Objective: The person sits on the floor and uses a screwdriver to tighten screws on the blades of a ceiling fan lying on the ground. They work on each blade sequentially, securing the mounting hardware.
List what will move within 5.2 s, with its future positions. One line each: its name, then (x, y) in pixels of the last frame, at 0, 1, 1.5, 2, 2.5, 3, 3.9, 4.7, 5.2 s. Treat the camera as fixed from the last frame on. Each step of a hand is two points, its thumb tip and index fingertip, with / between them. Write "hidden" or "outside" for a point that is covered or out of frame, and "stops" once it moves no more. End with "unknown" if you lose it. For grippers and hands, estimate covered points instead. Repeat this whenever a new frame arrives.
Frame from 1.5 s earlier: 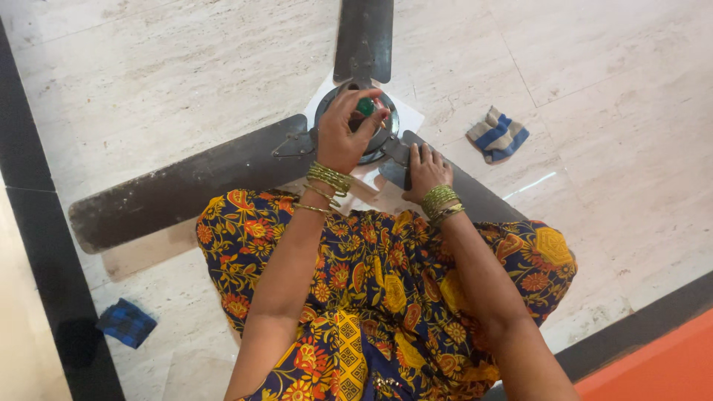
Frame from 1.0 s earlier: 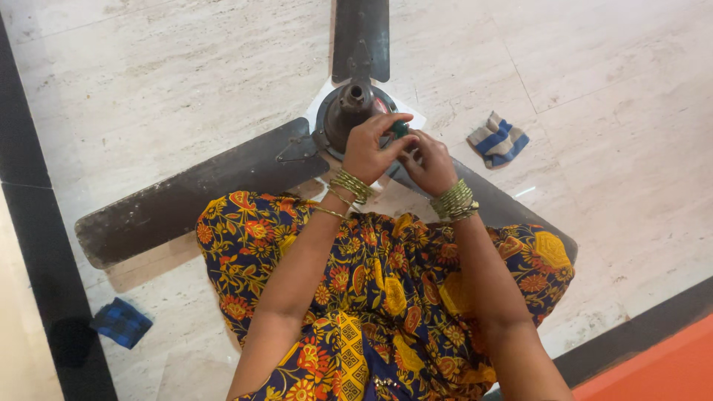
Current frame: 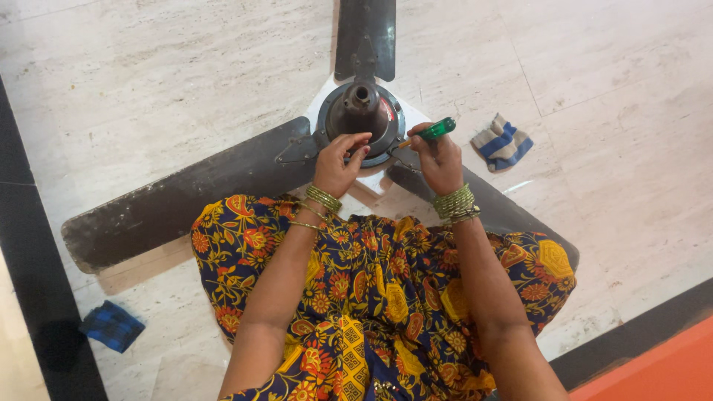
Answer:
green-handled screwdriver: (430, 131) (398, 132) (411, 129) (413, 129) (414, 127) (418, 125) (412, 115) (436, 142) (366, 208)
left hand: (367, 148)/(369, 134) (422, 135)/(408, 121) (430, 138)/(419, 116) (429, 133)/(434, 113) (430, 134)/(431, 110) (432, 132)/(430, 111) (426, 122)/(419, 106) (389, 161)/(381, 124) (328, 186)/(325, 171)
right hand: (415, 136)/(415, 130) (399, 150)/(402, 126) (404, 146)/(411, 127) (409, 144)/(413, 124) (410, 143)/(416, 131) (413, 139)/(417, 125) (413, 132)/(418, 121) (427, 141)/(426, 133) (376, 219)/(381, 209)

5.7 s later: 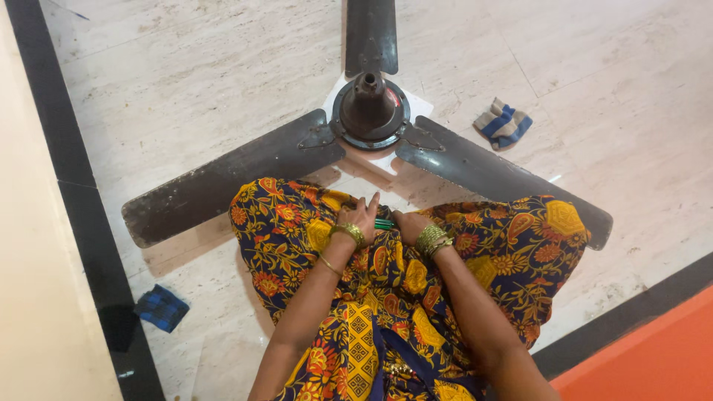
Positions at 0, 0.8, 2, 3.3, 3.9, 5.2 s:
green-handled screwdriver: (384, 224) (481, 227) (535, 150) (359, 107) (410, 96) (444, 105)
left hand: (372, 231)/(375, 192) (387, 240)/(388, 240) (389, 177)/(378, 154) (369, 165)/(373, 147) (386, 240)/(381, 242) (389, 136)/(389, 128)
right hand: (396, 224)/(398, 217) (479, 227)/(477, 206) (535, 159)/(537, 147) (350, 120)/(347, 121) (402, 94)/(391, 87) (441, 106)/(453, 77)

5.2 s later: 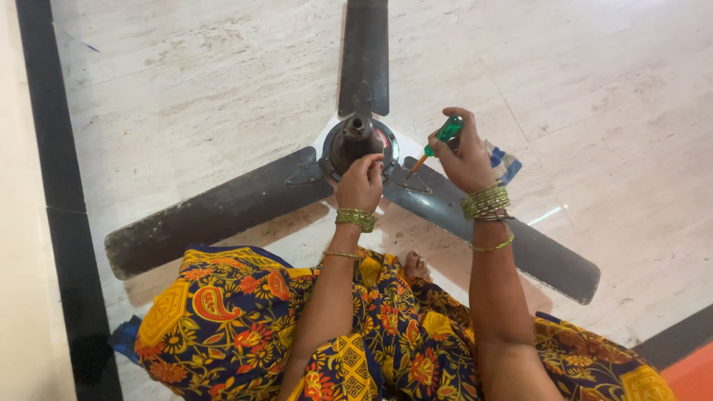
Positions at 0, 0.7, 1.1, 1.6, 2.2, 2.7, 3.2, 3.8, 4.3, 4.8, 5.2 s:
green-handled screwdriver: (438, 140) (419, 140) (424, 135) (407, 131) (408, 134) stops
left hand: (381, 166)/(381, 157) (394, 167)/(398, 157) (369, 157)/(369, 148) (363, 152)/(365, 147) (367, 159)/(368, 153) (369, 162)/(369, 156) (371, 163)/(371, 157) (373, 175)/(375, 168) (380, 185)/(376, 170) (381, 186)/(376, 169) (380, 180)/(377, 167)
right hand: (435, 142)/(447, 114) (417, 137)/(423, 113) (423, 126)/(435, 104) (393, 127)/(413, 111) (394, 126)/(418, 121) stops

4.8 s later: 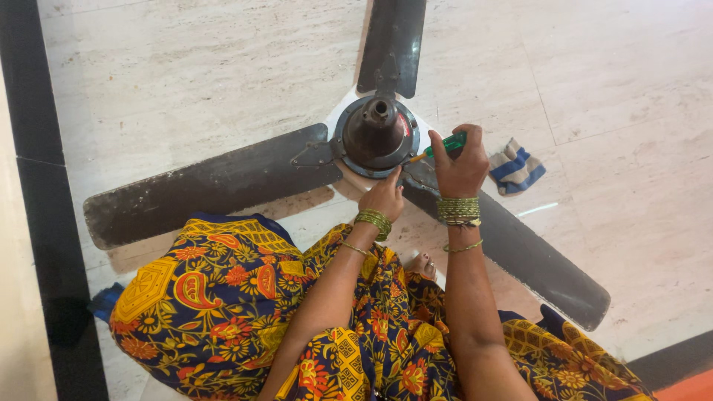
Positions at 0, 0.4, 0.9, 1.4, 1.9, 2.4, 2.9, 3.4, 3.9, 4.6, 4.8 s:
green-handled screwdriver: (441, 147) (441, 146) (438, 142) (430, 141) (425, 135) (428, 141) (432, 137) (422, 140) (423, 142) stops
left hand: (400, 188)/(397, 166) (400, 182)/(398, 165) (390, 147)/(393, 133) (415, 155)/(429, 121) (419, 149)/(422, 123) (423, 149)/(426, 131) (421, 152)/(426, 133) (422, 150)/(423, 130) (426, 150)/(427, 130) (426, 151)/(428, 130) (427, 152)/(432, 127)
right hand: (430, 132)/(457, 132) (429, 132)/(457, 130) (432, 132)/(454, 122) (422, 147)/(433, 130) (417, 147)/(433, 119) (422, 139)/(438, 125) (434, 141)/(442, 107) (429, 146)/(424, 116) (431, 143)/(426, 120) (425, 143)/(433, 130) (434, 148)/(427, 122)

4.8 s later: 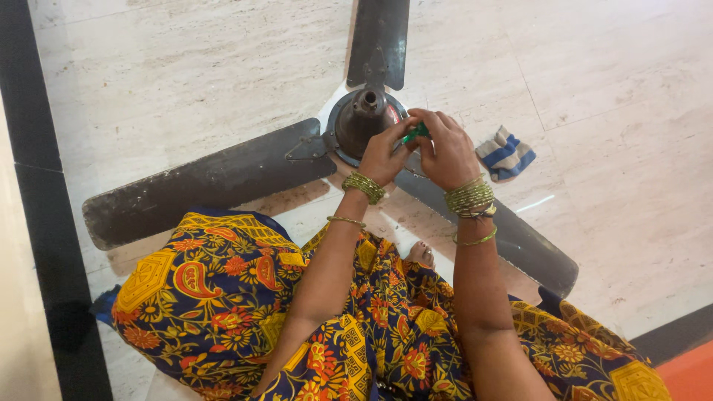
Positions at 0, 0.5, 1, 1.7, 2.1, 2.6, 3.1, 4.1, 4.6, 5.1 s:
right hand: (420, 137)/(412, 111) (416, 137)/(407, 116) (420, 139)/(411, 109) (418, 136)/(417, 108) (416, 130)/(426, 106) (417, 132)/(418, 114) (412, 133)/(424, 107) (417, 134)/(410, 110) stops

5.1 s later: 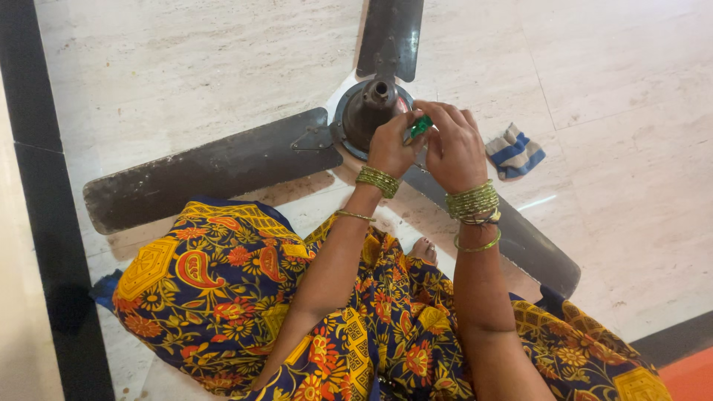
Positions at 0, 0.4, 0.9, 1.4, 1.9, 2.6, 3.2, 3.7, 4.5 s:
green-handled screwdriver: (418, 128) (418, 128) (415, 129) (421, 127) (426, 126) (427, 128) (434, 129) (436, 135) (385, 157)
left hand: (425, 135)/(422, 115) (424, 134)/(422, 115) (423, 135)/(423, 114) (422, 137)/(428, 113) (427, 137)/(429, 115) (427, 137)/(430, 116) (427, 139)/(430, 119) (417, 121)/(411, 99) (365, 185)/(361, 168)
right hand: (431, 133)/(421, 104) (426, 134)/(422, 106) (424, 138)/(420, 110) (416, 134)/(429, 113) (433, 126)/(433, 106) (433, 130)/(436, 106) (434, 128)/(438, 101) (439, 130)/(448, 96) (382, 155)/(389, 140)

